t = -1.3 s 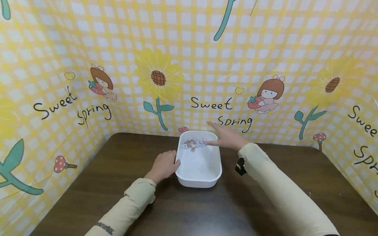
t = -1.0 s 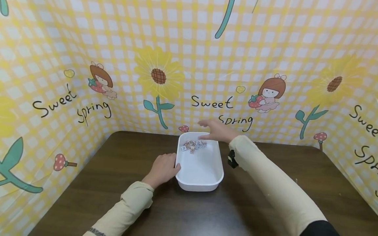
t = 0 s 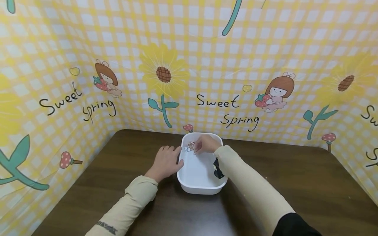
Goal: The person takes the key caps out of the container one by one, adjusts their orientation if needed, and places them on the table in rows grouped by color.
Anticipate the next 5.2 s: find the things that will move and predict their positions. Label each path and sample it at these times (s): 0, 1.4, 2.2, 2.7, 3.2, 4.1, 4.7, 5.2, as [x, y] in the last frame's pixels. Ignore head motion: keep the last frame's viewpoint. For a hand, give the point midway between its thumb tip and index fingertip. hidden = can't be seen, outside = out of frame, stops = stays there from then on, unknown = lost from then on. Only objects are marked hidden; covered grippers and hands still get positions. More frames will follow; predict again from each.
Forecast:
white plastic container: [201, 164] [207, 167] [209, 166] [206, 168] [201, 170] stops
beige key cap: hidden [200, 150] [216, 142] [238, 151] [250, 164] [252, 166] [254, 162] [257, 162]
left hand: [176, 154] [178, 163] [178, 160] [175, 162] [170, 166] stops
right hand: [189, 151] [194, 150] [208, 143] [230, 152] [243, 165] [244, 167] [245, 164] [246, 163]

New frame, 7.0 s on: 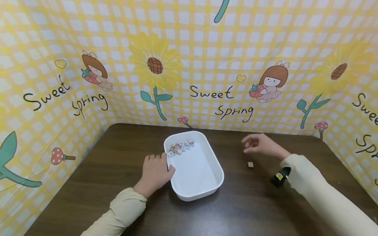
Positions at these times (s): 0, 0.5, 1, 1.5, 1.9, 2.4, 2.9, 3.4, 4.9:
beige key cap: hidden hidden hidden [179, 152] [178, 149] [180, 144] [195, 148] [221, 148] [257, 164]
right hand: [236, 147] [185, 130] [173, 150] [172, 153] [172, 150] [175, 144] [187, 148] [212, 149] [250, 165]

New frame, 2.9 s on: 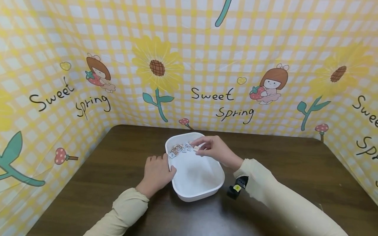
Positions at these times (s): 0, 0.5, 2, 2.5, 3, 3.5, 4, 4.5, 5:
beige key cap: [196, 148] [222, 149] [257, 166] stops
right hand: [188, 149] [213, 150] [250, 166] [251, 164] [237, 139] [196, 130] [172, 141] [168, 152] [173, 153]

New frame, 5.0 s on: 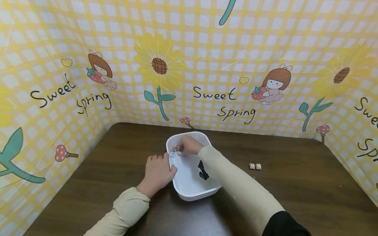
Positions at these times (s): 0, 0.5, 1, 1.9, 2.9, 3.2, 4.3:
beige key cap: hidden [178, 154] [180, 150] [200, 143] [269, 163] [266, 165] [266, 167]
right hand: [174, 152] [171, 155] [173, 151] [191, 146] [258, 162] [257, 164] [261, 154]

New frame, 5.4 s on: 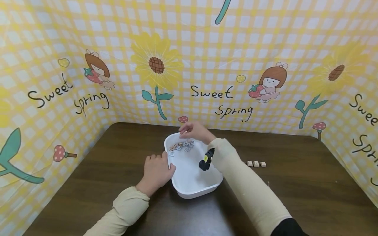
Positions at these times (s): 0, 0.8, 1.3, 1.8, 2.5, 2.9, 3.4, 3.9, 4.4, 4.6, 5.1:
beige key cap: hidden hidden [181, 147] [182, 139] [200, 143] [211, 144] [245, 146] [270, 159] [270, 163] stops
right hand: [174, 134] [174, 147] [175, 149] [175, 140] [192, 143] [202, 145] [236, 146] [261, 159] [261, 163] stops

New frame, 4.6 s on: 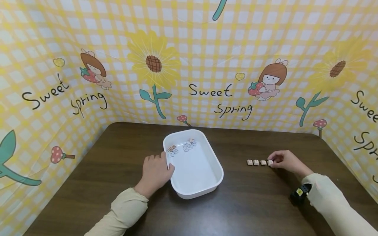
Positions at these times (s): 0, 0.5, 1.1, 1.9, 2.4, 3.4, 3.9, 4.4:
white key cap: hidden hidden hidden hidden hidden [177, 147] [178, 142] [190, 139]
right hand: [262, 162] [263, 161] [242, 133] [171, 139] [168, 149] [171, 150] [170, 141] [183, 140]

